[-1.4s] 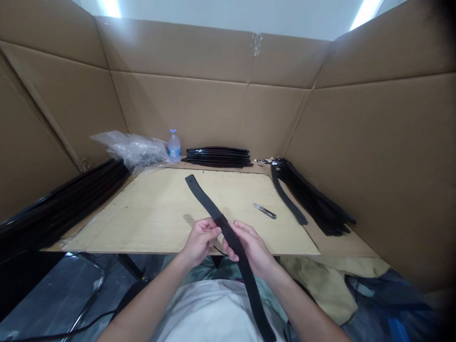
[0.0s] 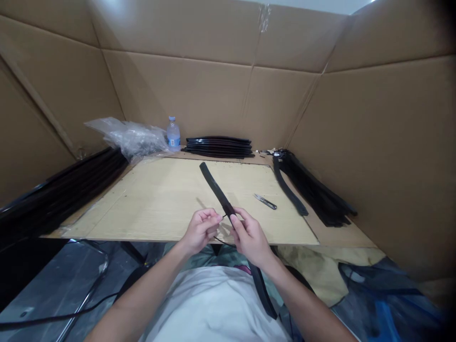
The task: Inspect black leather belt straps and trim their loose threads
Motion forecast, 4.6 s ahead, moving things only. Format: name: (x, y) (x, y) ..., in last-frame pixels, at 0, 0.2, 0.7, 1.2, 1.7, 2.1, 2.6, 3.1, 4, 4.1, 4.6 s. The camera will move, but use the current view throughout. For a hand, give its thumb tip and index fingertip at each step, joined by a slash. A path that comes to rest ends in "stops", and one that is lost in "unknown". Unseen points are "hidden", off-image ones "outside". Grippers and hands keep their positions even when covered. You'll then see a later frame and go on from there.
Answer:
black curved strap: (232, 217) (235, 215) (233, 219) (234, 223) (234, 226) (233, 227) (237, 233) (236, 230) (228, 215) (226, 215) (232, 225)
thin dark cord: (219, 239) (222, 240) (225, 225) hidden hidden hidden hidden hidden (222, 236) (223, 237) (221, 241)
left hand: (221, 217)/(213, 223) (222, 218)/(215, 224) (230, 229)/(235, 217) (234, 229)/(233, 221) (233, 232)/(232, 224) (232, 236)/(230, 227) (236, 240)/(234, 231) (235, 235)/(234, 227) (226, 222)/(218, 218) (228, 226)/(219, 217) (231, 232)/(221, 228)
right hand: (233, 218)/(226, 216) (238, 215)/(233, 223) (236, 219)/(232, 229) (238, 219)/(234, 233) (235, 224)/(231, 235) (234, 227)/(232, 237) (238, 232)/(239, 242) (238, 230)/(235, 236) (237, 220)/(229, 226) (234, 224)/(228, 224) (226, 244)/(232, 243)

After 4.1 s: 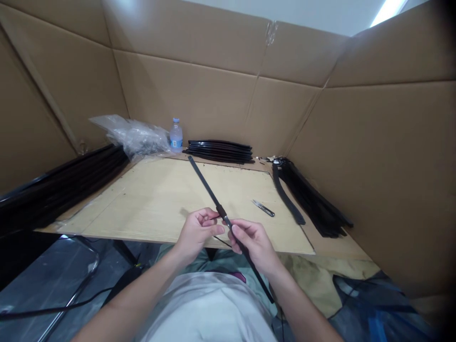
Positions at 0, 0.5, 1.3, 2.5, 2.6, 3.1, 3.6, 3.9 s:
black curved strap: (225, 219) (231, 230) (227, 224) (224, 218) (223, 219) (228, 226) (222, 224) (222, 224)
thin dark cord: (222, 241) (219, 245) (217, 239) (217, 243) (218, 243) (218, 244) (257, 262) (301, 288)
left hand: (227, 230)/(218, 221) (229, 236)/(220, 232) (225, 224)/(215, 227) (226, 231)/(215, 220) (227, 233)/(217, 220) (228, 230)/(221, 232) (221, 224)/(218, 225) (221, 225)/(220, 222)
right hand: (233, 229)/(226, 228) (224, 248)/(230, 248) (236, 222)/(230, 239) (232, 231)/(231, 226) (230, 234)/(228, 224) (225, 246)/(240, 244) (267, 269)/(264, 273) (330, 313)/(337, 322)

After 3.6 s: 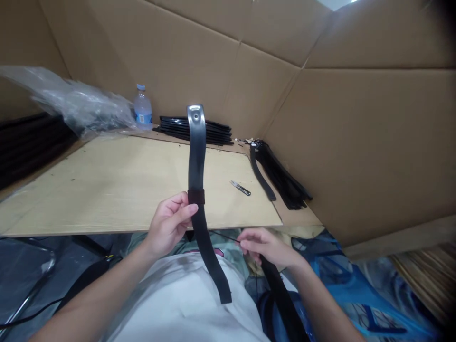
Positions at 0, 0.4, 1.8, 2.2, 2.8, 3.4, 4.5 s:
black curved strap: (197, 206) (198, 207) hidden (130, 166) (147, 173) (170, 183) (203, 212)
thin dark cord: (234, 239) (270, 255) hidden (318, 213) (188, 247) (168, 240) (190, 249)
right hand: (242, 244)/(239, 247) (289, 268)/(293, 274) unknown

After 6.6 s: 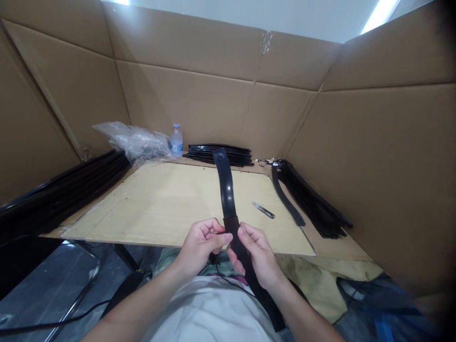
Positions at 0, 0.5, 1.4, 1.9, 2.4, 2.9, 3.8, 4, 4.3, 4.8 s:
black curved strap: (233, 233) (229, 226) (232, 234) (228, 226) (233, 237) (234, 234) (225, 228) (225, 228) (228, 230) (228, 231)
thin dark cord: (222, 275) (224, 273) (230, 275) (217, 251) (223, 272) (228, 276) (227, 269) stops
left hand: (231, 235)/(219, 238) (223, 223)/(215, 230) (231, 239)/(227, 235) (225, 227)/(216, 230) (236, 246)/(222, 240) (231, 238)/(219, 241) (228, 232)/(219, 227) (228, 236)/(221, 230) (227, 232)/(220, 234) (223, 234)/(217, 233)
right hand: (239, 228)/(235, 242) (236, 228)/(235, 236) (239, 226)/(236, 241) (237, 231)/(235, 235) (230, 260)/(234, 244) (240, 230)/(237, 243) (225, 243)/(225, 229) (224, 249)/(224, 235) (232, 235)/(239, 238) (237, 227)/(239, 238)

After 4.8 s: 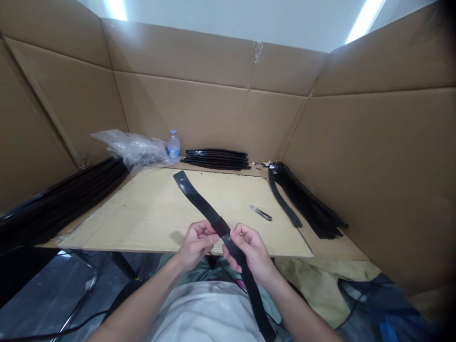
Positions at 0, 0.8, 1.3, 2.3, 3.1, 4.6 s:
black curved strap: (224, 235) (211, 254) (223, 239) (224, 230) (203, 217) (201, 218)
thin dark cord: (227, 272) (220, 239) (230, 276) (228, 272) (213, 272) (201, 253)
left hand: (220, 238)/(214, 238) (221, 234)/(220, 237) (219, 235)/(217, 237) (221, 228)/(212, 234) (204, 219)/(201, 217) (199, 216)/(191, 226)
right hand: (233, 231)/(236, 241) (220, 250)/(224, 257) (232, 234)/(236, 246) (230, 233)/(232, 239) (226, 249)/(219, 253) (222, 251)/(224, 247)

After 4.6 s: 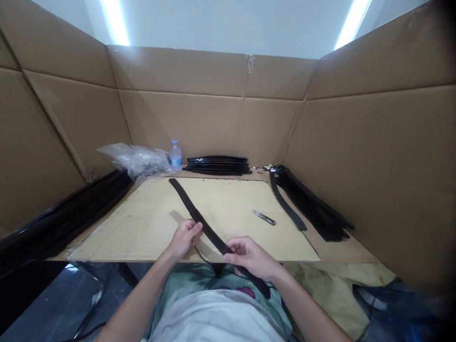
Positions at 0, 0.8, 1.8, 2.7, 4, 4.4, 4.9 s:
left hand: (202, 223)/(195, 234) (207, 225)/(199, 234) (208, 230)/(199, 240) (207, 225)/(200, 237) (210, 229)/(200, 240) (211, 233)/(207, 238) (212, 232)/(203, 243)
right hand: (226, 258)/(228, 254) (220, 253)/(225, 252) (221, 264)/(231, 257) (225, 243)/(228, 246) (221, 257)/(226, 245) (223, 250)/(222, 241) (222, 251)/(230, 251)

